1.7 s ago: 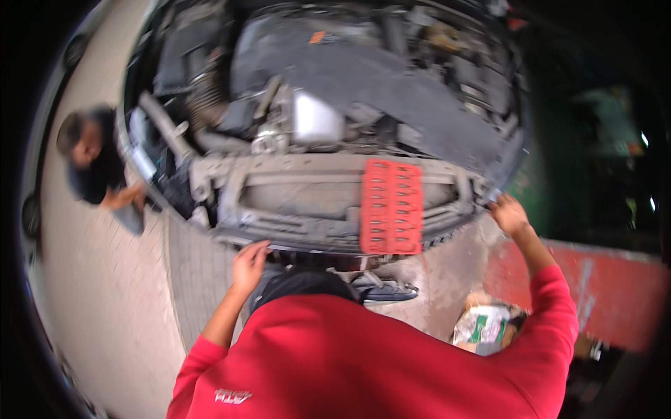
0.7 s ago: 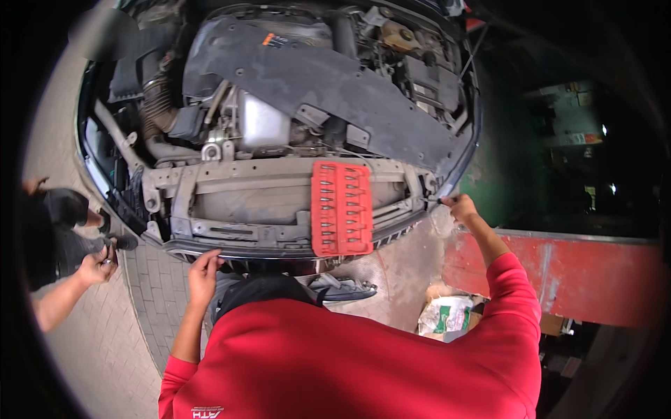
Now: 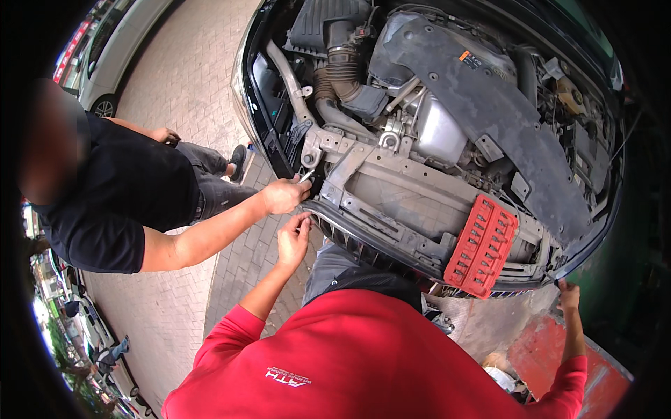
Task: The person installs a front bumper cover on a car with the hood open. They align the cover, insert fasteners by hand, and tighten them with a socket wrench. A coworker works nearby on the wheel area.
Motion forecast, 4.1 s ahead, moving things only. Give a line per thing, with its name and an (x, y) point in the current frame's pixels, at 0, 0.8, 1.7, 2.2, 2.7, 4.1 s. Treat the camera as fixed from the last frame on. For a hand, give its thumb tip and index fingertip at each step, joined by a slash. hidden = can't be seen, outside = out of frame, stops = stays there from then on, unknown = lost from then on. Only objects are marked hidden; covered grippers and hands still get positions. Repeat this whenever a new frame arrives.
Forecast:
left hand: (307, 221)/(309, 214) (303, 181)/(294, 174) (295, 178)/(292, 171) (293, 179)/(292, 170) (297, 177)/(292, 171) (305, 181)/(300, 175)
right hand: (556, 283)/(562, 279) (561, 280)/(564, 282) (553, 281)/(560, 279) (557, 278)/(556, 286) (559, 275)/(556, 285) (567, 270)/(568, 277)

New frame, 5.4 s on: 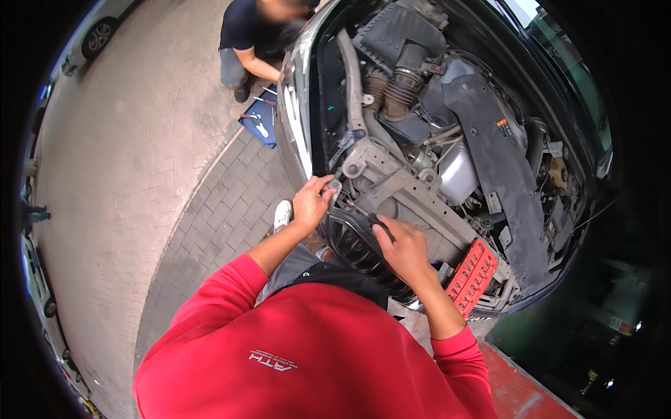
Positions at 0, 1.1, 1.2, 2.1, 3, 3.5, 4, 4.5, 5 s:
black-handled socket driver: (376, 222) (356, 202) (356, 202) (364, 198) (368, 197) (368, 202) stops
left hand: (333, 191)/(332, 179) (350, 197)/(362, 201) (350, 196)/(362, 201) (361, 189)/(364, 192) stops
right hand: (380, 228)/(384, 218) (355, 206)/(361, 196) (358, 208)/(359, 192) (358, 194)/(365, 191) (359, 198)/(370, 202) (362, 199)/(370, 206) (368, 214)/(378, 209) stops

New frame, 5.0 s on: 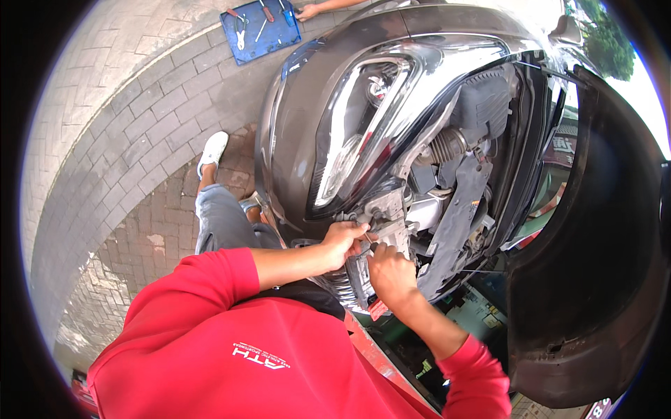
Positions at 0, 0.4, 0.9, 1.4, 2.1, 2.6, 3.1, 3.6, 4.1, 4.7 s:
black-handled socket driver: (373, 246) (371, 253) (370, 242) (372, 246) (374, 244) (367, 245) (357, 254) (339, 235) (345, 219) (335, 224)
left hand: (366, 223)/(367, 230) (367, 223)/(369, 232) (362, 220)/(367, 229) (363, 221)/(367, 231) (364, 219)/(366, 231) (365, 219)/(365, 232) (355, 217)/(352, 230) (366, 230)/(351, 245) (344, 232)/(344, 222) (343, 230)/(333, 253)
right hand: (367, 255)/(379, 253) (379, 243)/(367, 253) (371, 246)/(367, 252) (370, 254)/(381, 252) (368, 249)/(379, 256) (370, 254)/(374, 255) (366, 243)/(359, 248) (349, 209)/(323, 218) (343, 204)/(339, 221) (335, 207)/(329, 214)

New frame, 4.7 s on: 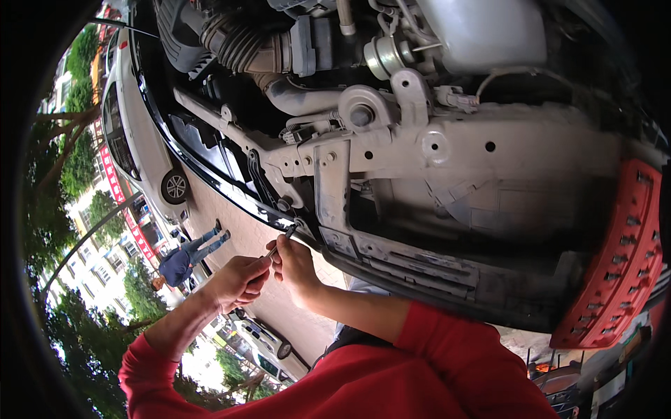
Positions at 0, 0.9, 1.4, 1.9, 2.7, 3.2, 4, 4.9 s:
black-handled socket driver: (270, 255) (264, 263) (270, 264) (257, 267) (259, 259) (275, 252) (321, 253) (326, 257)
left hand: (266, 258)/(270, 282) (272, 268)/(255, 278) (267, 268)/(275, 283) (265, 260)/(272, 273) (229, 253)/(245, 256) (258, 292)/(275, 289) (289, 322)/(296, 312) (294, 324)/(298, 311)
right hand: (280, 234)/(268, 249) (282, 238)/(268, 251) (286, 235)/(272, 248) (286, 225)/(273, 238) (290, 218)/(279, 232) (279, 266)/(276, 254) (230, 266)/(262, 251) (230, 262)/(262, 248)

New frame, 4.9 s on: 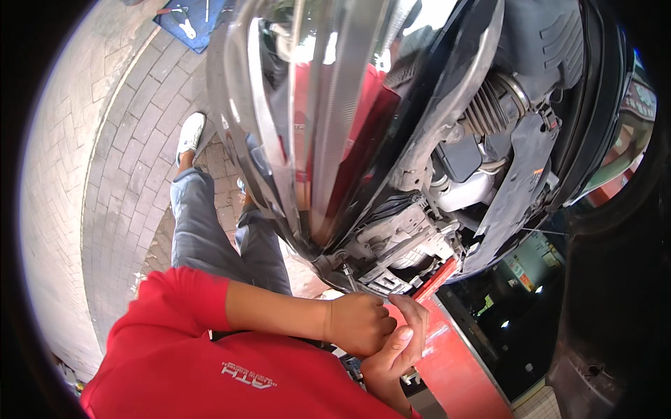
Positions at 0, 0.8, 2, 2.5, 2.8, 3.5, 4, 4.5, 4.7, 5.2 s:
left hand: (378, 345)/(375, 335) (360, 344)/(357, 334) (365, 333)/(364, 323) (375, 340)/(376, 331) (358, 347)/(359, 337) (366, 343)/(368, 335) (350, 338)/(348, 327) (362, 338)/(358, 325) (360, 334)/(355, 324) (372, 329)/(369, 321)
right hand: (403, 326)/(398, 298) (402, 335)/(400, 298) (397, 333)/(407, 291) (386, 340)/(403, 294) (391, 340)/(405, 296) (399, 337)/(407, 295) (383, 344)/(393, 301) (378, 342)/(386, 300) (388, 335)/(397, 300) (365, 329)/(395, 300)

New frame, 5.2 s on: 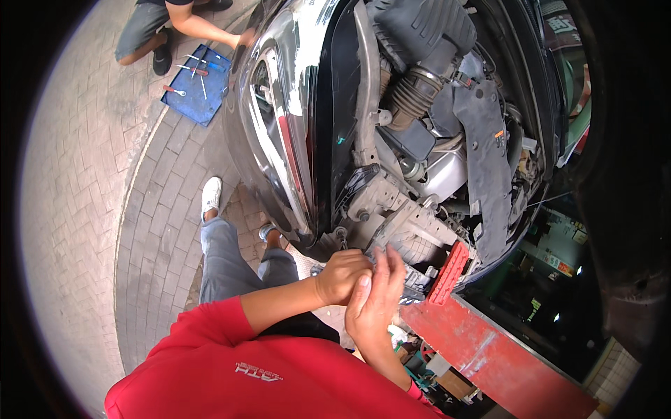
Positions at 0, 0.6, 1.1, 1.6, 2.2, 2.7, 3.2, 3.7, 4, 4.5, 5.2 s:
left hand: (377, 285)/(372, 277) (371, 290)/(375, 282) (390, 283)/(384, 272) (379, 289)/(386, 280) (373, 306)/(382, 301) (379, 295)/(378, 285) (389, 290)/(382, 282) (373, 293)/(387, 286) (393, 281)/(387, 271) (383, 293)/(389, 283) (389, 291)/(389, 282)
right hand: (363, 271)/(382, 245) (399, 264)/(391, 246) (373, 247)/(381, 228) (398, 255)/(398, 237) (400, 260)/(391, 243) (400, 264)/(394, 246) (391, 262)/(392, 242) (412, 252)/(393, 239) (385, 252)/(394, 232) (395, 257)/(391, 241) (398, 257)/(395, 239)

